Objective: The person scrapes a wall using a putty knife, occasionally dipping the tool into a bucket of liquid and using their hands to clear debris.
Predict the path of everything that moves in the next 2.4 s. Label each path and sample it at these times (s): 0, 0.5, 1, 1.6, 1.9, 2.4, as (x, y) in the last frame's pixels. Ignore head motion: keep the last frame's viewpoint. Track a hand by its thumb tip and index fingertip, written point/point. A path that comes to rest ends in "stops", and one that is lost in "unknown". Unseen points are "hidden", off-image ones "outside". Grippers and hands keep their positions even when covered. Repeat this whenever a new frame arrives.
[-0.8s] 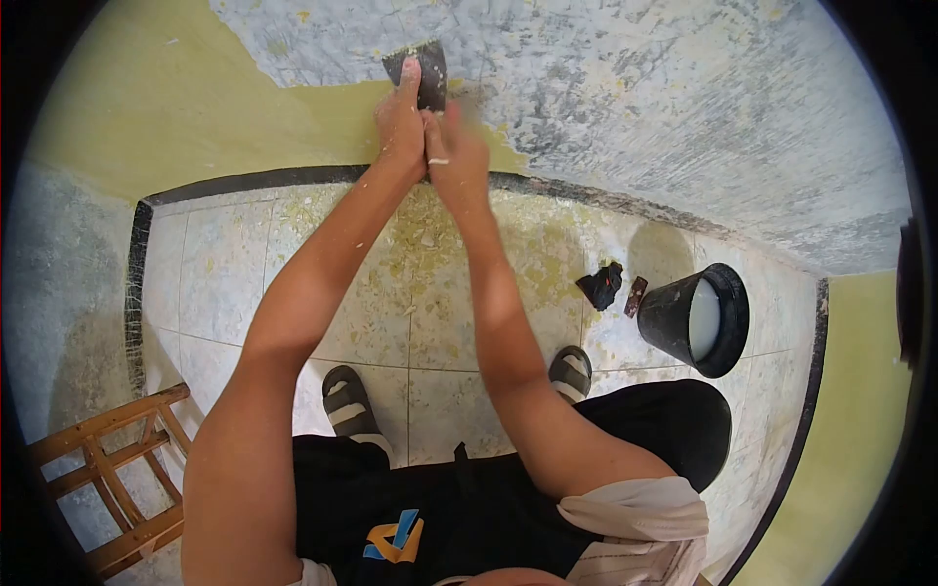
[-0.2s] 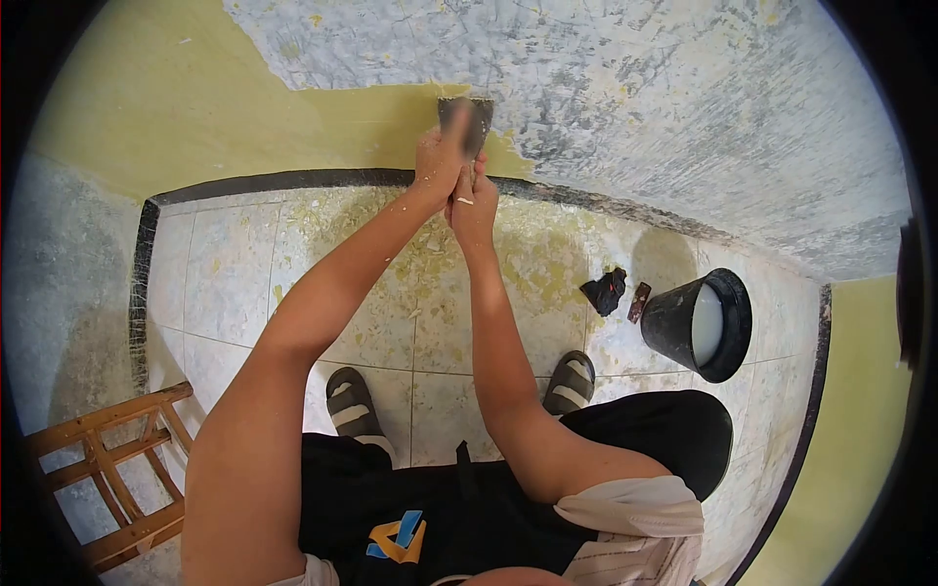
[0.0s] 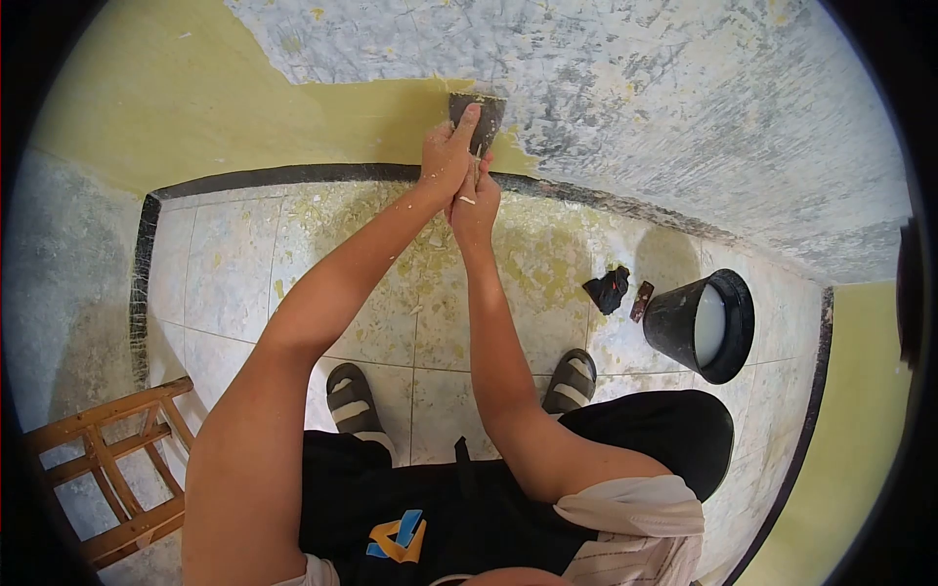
putty knife with wooden handle: (475, 142) (477, 139) (482, 138) (483, 125) (456, 79) (308, 148)
left hand: (473, 109)/(479, 136) (477, 106)/(476, 140) (478, 104)/(486, 133) (472, 85)/(479, 121) (442, 16)/(469, 55) (299, 87)/(319, 113)
right hand: (468, 160)/(445, 169) (472, 159)/(451, 167) (477, 154)/(460, 184) (474, 137)/(476, 144) (446, 95)/(448, 100) (364, 188)/(345, 150)

